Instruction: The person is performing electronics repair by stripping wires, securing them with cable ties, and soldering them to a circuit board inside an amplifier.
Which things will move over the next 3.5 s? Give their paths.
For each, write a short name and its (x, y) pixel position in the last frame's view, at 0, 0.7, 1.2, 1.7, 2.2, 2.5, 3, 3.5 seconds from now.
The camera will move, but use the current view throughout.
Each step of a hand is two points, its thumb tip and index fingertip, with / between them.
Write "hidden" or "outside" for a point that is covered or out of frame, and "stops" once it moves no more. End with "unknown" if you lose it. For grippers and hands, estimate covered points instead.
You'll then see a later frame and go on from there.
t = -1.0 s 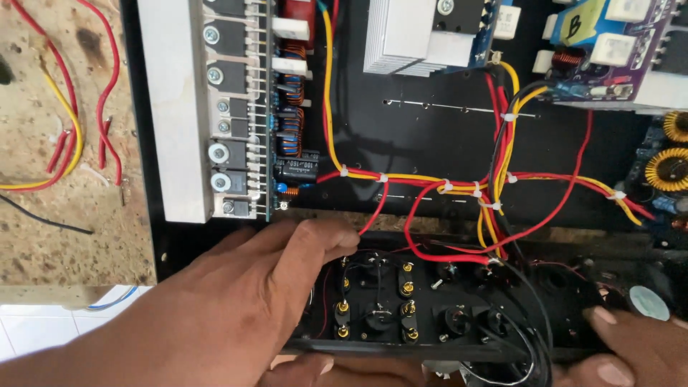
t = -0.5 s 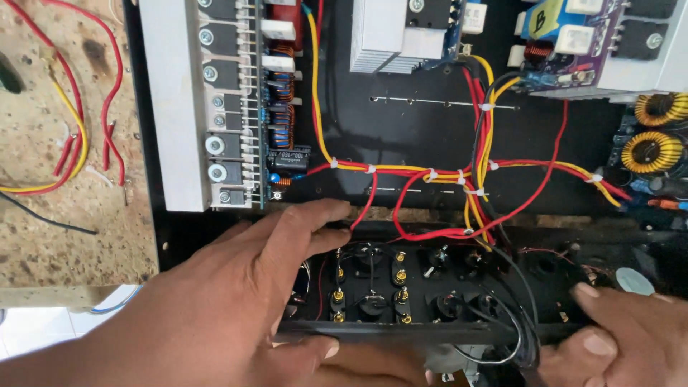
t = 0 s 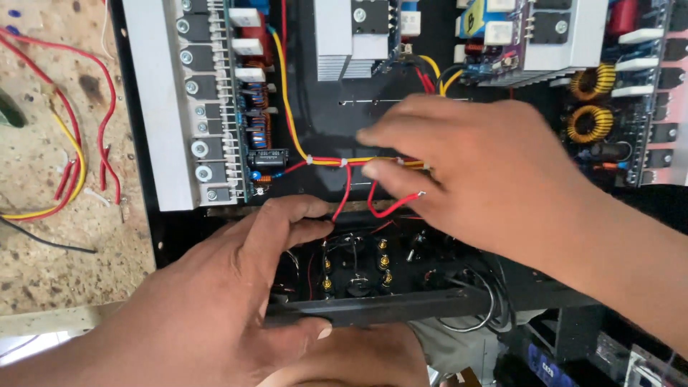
black amplifier rear panel with terminals: (435, 269) (421, 265) (430, 258) (436, 260) (431, 251) (425, 239) (417, 208) (439, 268)
long red wire lead: (375, 213) (375, 213) (375, 213) (375, 213) (368, 185) (366, 192) (356, 183) (354, 186)
short red wire lead: (345, 196) (341, 191) (339, 182) (342, 185) (343, 180) (339, 183) (333, 169) (330, 182)
left hand: (320, 335)/(320, 211) (314, 331)/(325, 217) (336, 325)/(334, 204) (330, 285)/(337, 209) (328, 276)/(350, 232) (313, 291)/(342, 229) (292, 257)/(331, 217) (287, 276)/(328, 217)
right hand: (377, 166)/(367, 141) (346, 199)/(378, 165) (366, 168)/(350, 135) (437, 111)/(428, 110) (437, 138)/(429, 128) (491, 202)/(474, 163) unknown

